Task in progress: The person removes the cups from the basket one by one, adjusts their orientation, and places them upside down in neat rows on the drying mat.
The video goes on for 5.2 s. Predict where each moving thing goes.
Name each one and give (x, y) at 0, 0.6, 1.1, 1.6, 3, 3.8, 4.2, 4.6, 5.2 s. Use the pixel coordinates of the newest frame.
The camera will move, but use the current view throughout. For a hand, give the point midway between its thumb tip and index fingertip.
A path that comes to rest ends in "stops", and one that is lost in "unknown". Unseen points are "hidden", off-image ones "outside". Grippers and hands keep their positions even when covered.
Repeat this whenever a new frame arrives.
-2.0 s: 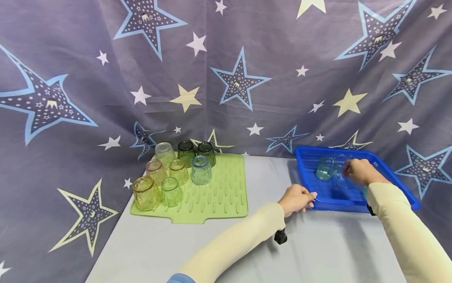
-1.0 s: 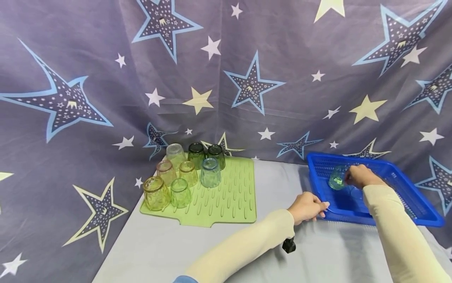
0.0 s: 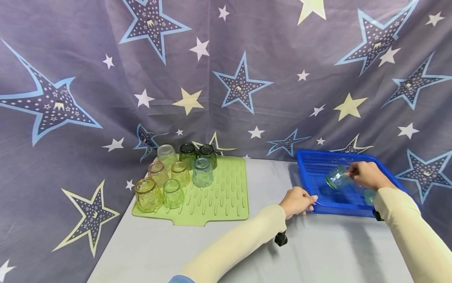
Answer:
light green glass cup: (339, 178) (342, 181) (333, 186) (331, 187) (294, 178) (250, 184) (229, 191) (218, 195) (201, 191)
left hand: (309, 200) (308, 199) (306, 191) (311, 185) (283, 170) (243, 177) (224, 181) (211, 188) (195, 185)
right hand: (339, 175) (344, 181) (339, 184) (337, 187) (318, 201) (317, 201) (315, 202) stops

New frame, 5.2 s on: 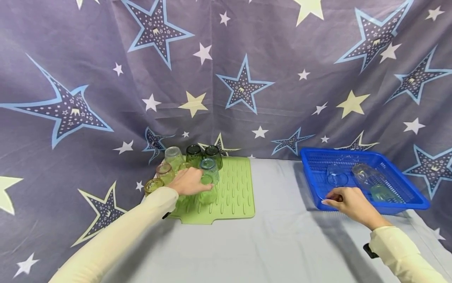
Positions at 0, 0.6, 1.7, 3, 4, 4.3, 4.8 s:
left hand: (201, 184) (198, 186) (220, 178) (315, 199) stops
right hand: (316, 200) (316, 200) (316, 200) (348, 192) (384, 195) (388, 195) (388, 194)

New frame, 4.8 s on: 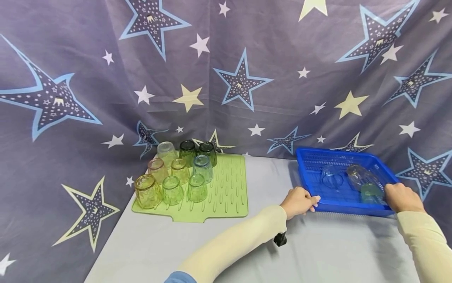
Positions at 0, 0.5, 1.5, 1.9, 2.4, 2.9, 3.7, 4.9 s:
light green glass cup: (373, 194) (374, 195) (378, 188) (372, 188) (363, 188) (345, 188) (324, 191) (274, 169)
left hand: (311, 201) (311, 202) (310, 201) (308, 200) (297, 193) (296, 188) (305, 185) (261, 161)
right hand: (382, 196) (385, 195) (387, 189) (381, 191) (368, 191) (349, 190) (325, 193) (310, 199)

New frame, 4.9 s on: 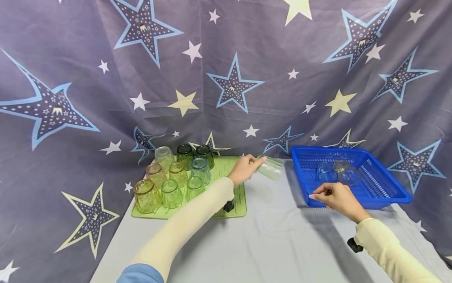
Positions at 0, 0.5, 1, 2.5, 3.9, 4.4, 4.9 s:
light green glass cup: (269, 167) (245, 160) (227, 155) (224, 159) stops
left hand: (256, 161) (234, 155) (221, 154) (220, 157) (243, 165) (281, 181) (306, 194)
right hand: (305, 195) (306, 195) (306, 195) (307, 195) (306, 195) (309, 192) (311, 187)

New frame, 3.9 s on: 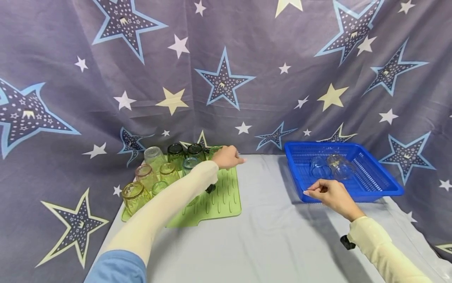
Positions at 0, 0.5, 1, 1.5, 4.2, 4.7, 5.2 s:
clear amber-tinted glass cup: (340, 167) (340, 167) (340, 167) (340, 167) hidden hidden (349, 171)
left hand: (236, 163) (274, 179) (299, 191) (298, 191) (298, 198) stops
right hand: (300, 192) (302, 189) (305, 184) (305, 184) unknown

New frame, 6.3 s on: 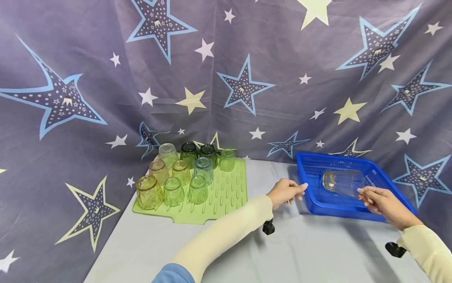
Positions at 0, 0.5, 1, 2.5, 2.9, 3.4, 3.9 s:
clear amber-tinted glass cup: (343, 182) (327, 185) (317, 186) (247, 169) (235, 170) (228, 173) (227, 173)
left hand: (299, 189) (309, 182) (300, 178) (240, 162) (230, 160) (225, 165) (224, 168)
right hand: (350, 193) (339, 196) (322, 199) (316, 203) stops

